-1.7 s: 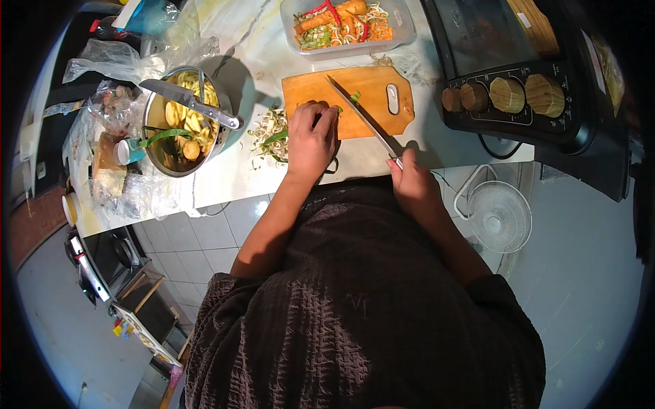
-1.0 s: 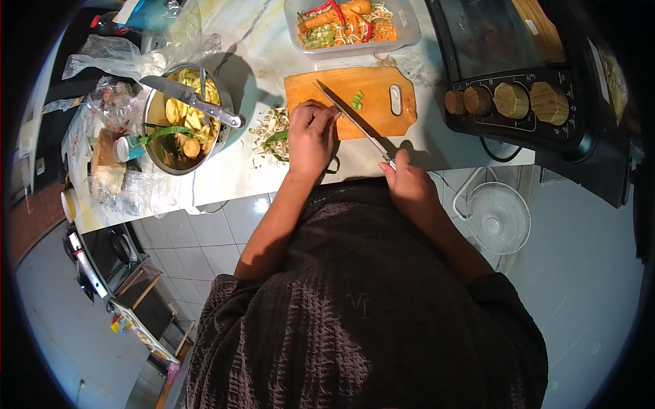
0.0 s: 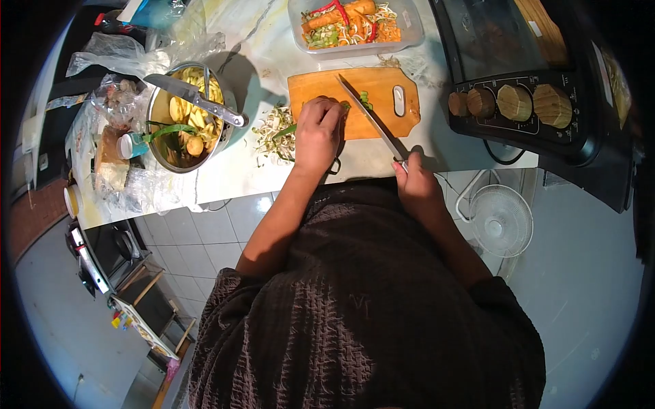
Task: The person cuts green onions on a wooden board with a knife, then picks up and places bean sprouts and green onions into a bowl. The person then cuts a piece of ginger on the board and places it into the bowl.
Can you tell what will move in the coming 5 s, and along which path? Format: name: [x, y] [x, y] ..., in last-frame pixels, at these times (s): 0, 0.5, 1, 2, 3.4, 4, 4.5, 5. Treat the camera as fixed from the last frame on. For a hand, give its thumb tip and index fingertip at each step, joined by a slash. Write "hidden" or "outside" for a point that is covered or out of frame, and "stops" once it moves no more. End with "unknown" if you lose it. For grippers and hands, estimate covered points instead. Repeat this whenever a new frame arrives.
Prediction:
long kitchen knife: [375, 122] [375, 122] [366, 124] [371, 128] [360, 119] [366, 117] [376, 121] [365, 122]

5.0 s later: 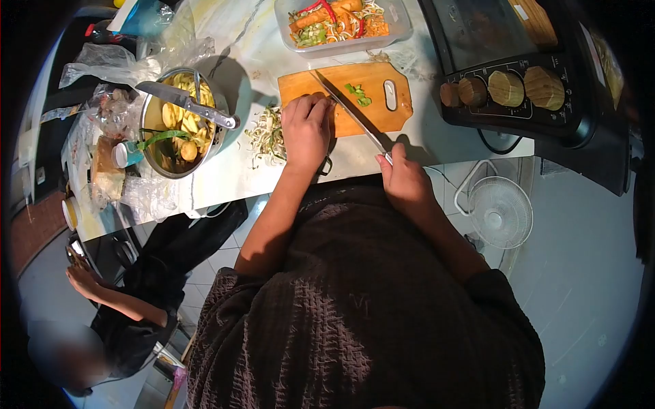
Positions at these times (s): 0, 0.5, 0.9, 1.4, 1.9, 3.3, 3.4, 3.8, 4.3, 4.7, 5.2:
long kitchen knife: [357, 118] [359, 118] [353, 115] [347, 110] [368, 112] [355, 111] [352, 110] [371, 113] [358, 115] stops
right hand: [380, 154]/[395, 157] [380, 155]/[395, 157] [377, 153]/[392, 154] [368, 146]/[385, 141] [388, 150]/[403, 149] [378, 149]/[395, 143] [376, 148]/[393, 142] [393, 151]/[408, 150] [383, 153]/[397, 151] stops

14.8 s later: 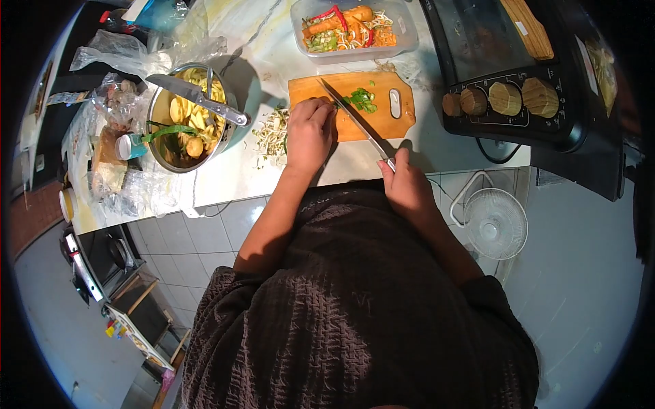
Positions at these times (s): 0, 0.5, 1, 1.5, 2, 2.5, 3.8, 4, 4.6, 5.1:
long kitchen knife: [360, 125] [359, 122] [352, 112] [362, 123] [361, 124] [359, 123] [368, 125] [362, 127] [356, 121] [357, 121]
right hand: [380, 160]/[397, 158] [379, 160]/[396, 157] [370, 150]/[389, 145] [382, 161]/[400, 158] [382, 160]/[398, 159] [381, 161]/[398, 158] [385, 164]/[402, 164] [382, 164]/[399, 164] [377, 158]/[394, 155] [379, 156]/[396, 152]

